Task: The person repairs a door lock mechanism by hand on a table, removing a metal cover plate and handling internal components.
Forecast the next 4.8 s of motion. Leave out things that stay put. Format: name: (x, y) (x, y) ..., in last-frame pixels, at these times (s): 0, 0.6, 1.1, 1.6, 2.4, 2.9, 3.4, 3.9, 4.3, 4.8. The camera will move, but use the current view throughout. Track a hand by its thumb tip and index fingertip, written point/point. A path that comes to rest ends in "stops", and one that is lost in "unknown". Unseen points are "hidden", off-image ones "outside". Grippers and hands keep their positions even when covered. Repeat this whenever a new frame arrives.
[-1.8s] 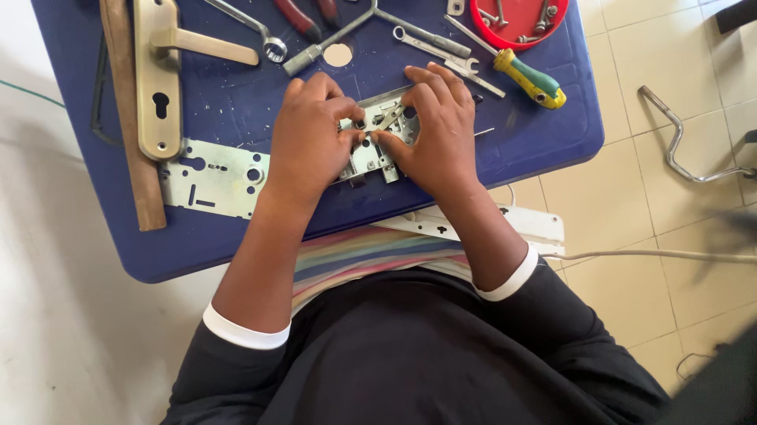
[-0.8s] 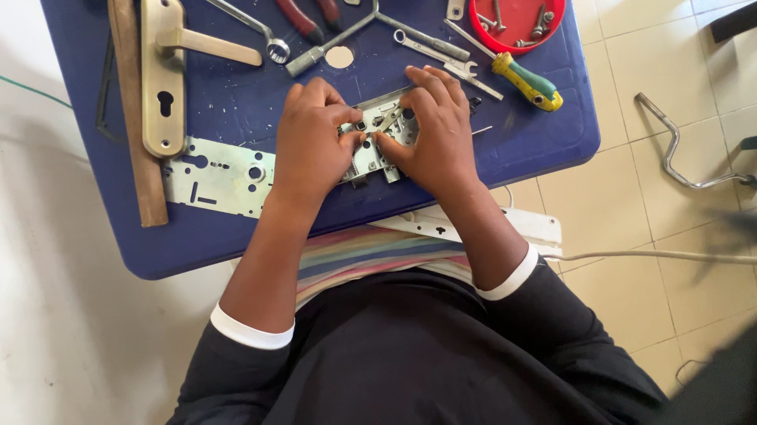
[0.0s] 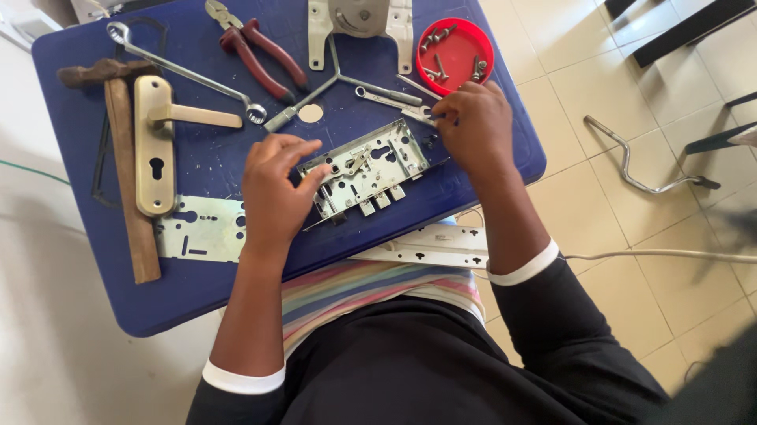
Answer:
square metal spindle bar: (422, 118) (425, 115) (330, 155) (312, 167) (312, 170) (313, 169) (316, 170) (316, 174) hidden hidden
open metal mortise lock body: (367, 170) (362, 171) (347, 176) stops
left hand: (327, 172)/(316, 146) (308, 178)/(293, 156) (321, 191)/(299, 158) (318, 189)/(297, 157) (313, 183)/(296, 165) (313, 182)/(296, 164) (319, 183)/(298, 156) (332, 180)/(323, 165) stops
right hand: (440, 125)/(437, 111) (429, 118)/(434, 110) (349, 147)/(350, 138) (331, 156)/(333, 152) (315, 147)/(341, 144) (320, 150)/(341, 144) (325, 156)/(343, 145) (329, 157)/(338, 148) (325, 157)/(352, 148) (331, 147)/(344, 144)

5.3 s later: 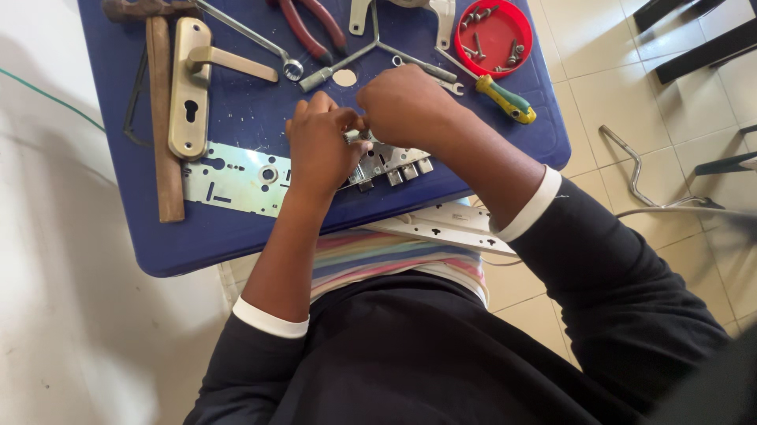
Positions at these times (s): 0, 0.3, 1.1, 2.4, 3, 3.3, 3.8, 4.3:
open metal mortise lock body: (383, 157) (383, 158) (383, 162) (372, 165) (392, 140) (393, 136) (388, 138) (370, 147)
left hand: (369, 149)/(362, 130) (367, 149)/(362, 132) (367, 155)/(361, 134) (364, 161)/(363, 139) (369, 156)/(364, 130) (343, 143)/(346, 121) (348, 145)/(346, 132) (348, 144)/(346, 134)
right hand: (371, 124)/(377, 117) (373, 130)/(375, 123) (365, 132)/(386, 127) (368, 132)/(389, 137) (451, 90)/(460, 98) (459, 106)/(465, 98) (434, 107)/(437, 91) (374, 152)/(361, 131)

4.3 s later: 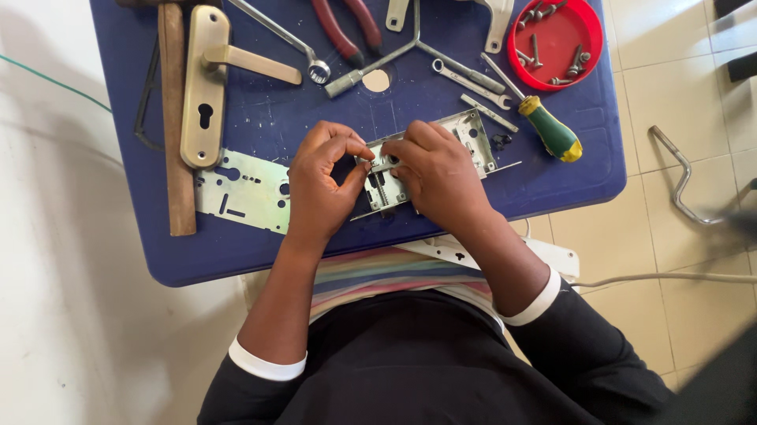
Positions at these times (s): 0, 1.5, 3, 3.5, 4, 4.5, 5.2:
left hand: (368, 164)/(368, 155) (376, 181)/(371, 162) (369, 177)/(371, 156) (366, 174)/(368, 149) stops

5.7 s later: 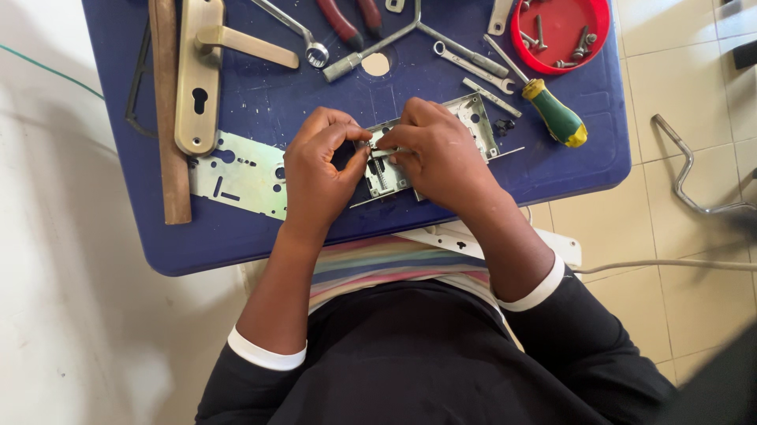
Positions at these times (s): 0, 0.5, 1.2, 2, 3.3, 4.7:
open metal mortise lock body: (390, 163) (390, 163) (387, 164) (386, 164) (385, 165) (420, 145)
right hand: (393, 159)/(380, 146) (395, 153)/(381, 141) (387, 157)/(382, 140) (389, 151)/(384, 137) (385, 156)/(383, 139) (493, 97)/(495, 65)

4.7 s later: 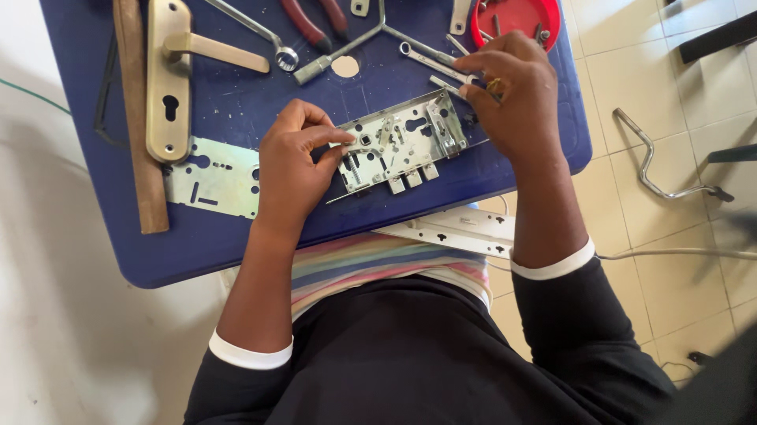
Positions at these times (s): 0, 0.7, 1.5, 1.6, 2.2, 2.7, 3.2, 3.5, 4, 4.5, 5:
open metal mortise lock body: (396, 142) (391, 149) (391, 148) (391, 148) (392, 149) (391, 149) (391, 149) (391, 149) (392, 149) (390, 153) (386, 155)
left hand: (348, 149)/(351, 134) (353, 148)/(358, 136) (348, 149)/(360, 134) (349, 150)/(361, 135) (351, 149)/(360, 136) (353, 148)/(360, 137) (358, 147)/(359, 137) (360, 144)/(361, 135) (356, 148)/(363, 134) (357, 148)/(361, 139) (351, 153)/(369, 127)
right hand: (462, 92)/(460, 61) (408, 130)/(386, 117) (412, 137)/(399, 121) (408, 134)/(402, 119) (411, 125)/(406, 114) (406, 126)/(405, 116) (403, 130)/(408, 114) (407, 123)/(408, 111) (410, 118)/(402, 109) (397, 138)/(406, 121) (387, 143)/(406, 118)

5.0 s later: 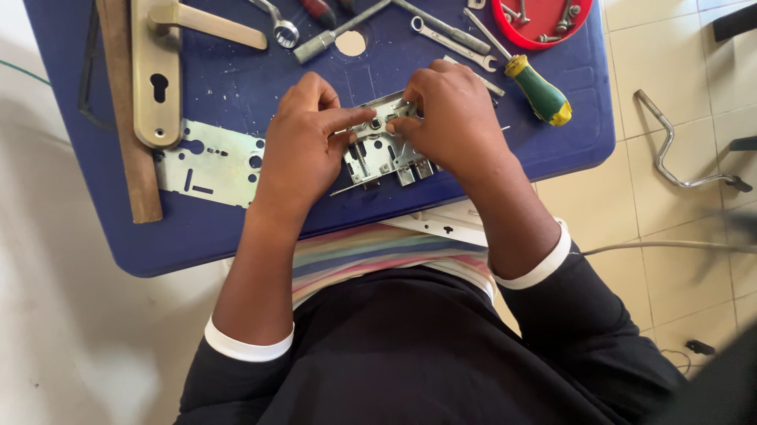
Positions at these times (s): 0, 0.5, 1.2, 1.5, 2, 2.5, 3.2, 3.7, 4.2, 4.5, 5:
open metal mortise lock body: (392, 142) (385, 146) (382, 148) (383, 145) (384, 142) (385, 146) (380, 144) (379, 145) stops
metal follower hub with square hole: (375, 124) (374, 129) (372, 130) (374, 129) (373, 126) (372, 131) (365, 128) (364, 128) (363, 132) stops
left hand: (354, 138)/(374, 111) (357, 145)/(378, 119) (357, 145)/(369, 123) (366, 148)/(373, 120) (366, 128)/(364, 99) (359, 125)/(360, 98) (356, 144)/(365, 123) (337, 153)/(345, 120) (340, 148)/(347, 119) (340, 144)/(346, 121) (334, 141)/(338, 140)
right hand: (393, 128)/(413, 102) (389, 132)/(389, 127) (384, 128)/(378, 125) (388, 132)/(389, 108) (387, 130)/(385, 111) (389, 125)/(383, 124) (380, 126)/(390, 105) (383, 128)/(394, 112) (382, 131)/(392, 115) (378, 133)/(392, 117) (382, 132)/(380, 121)

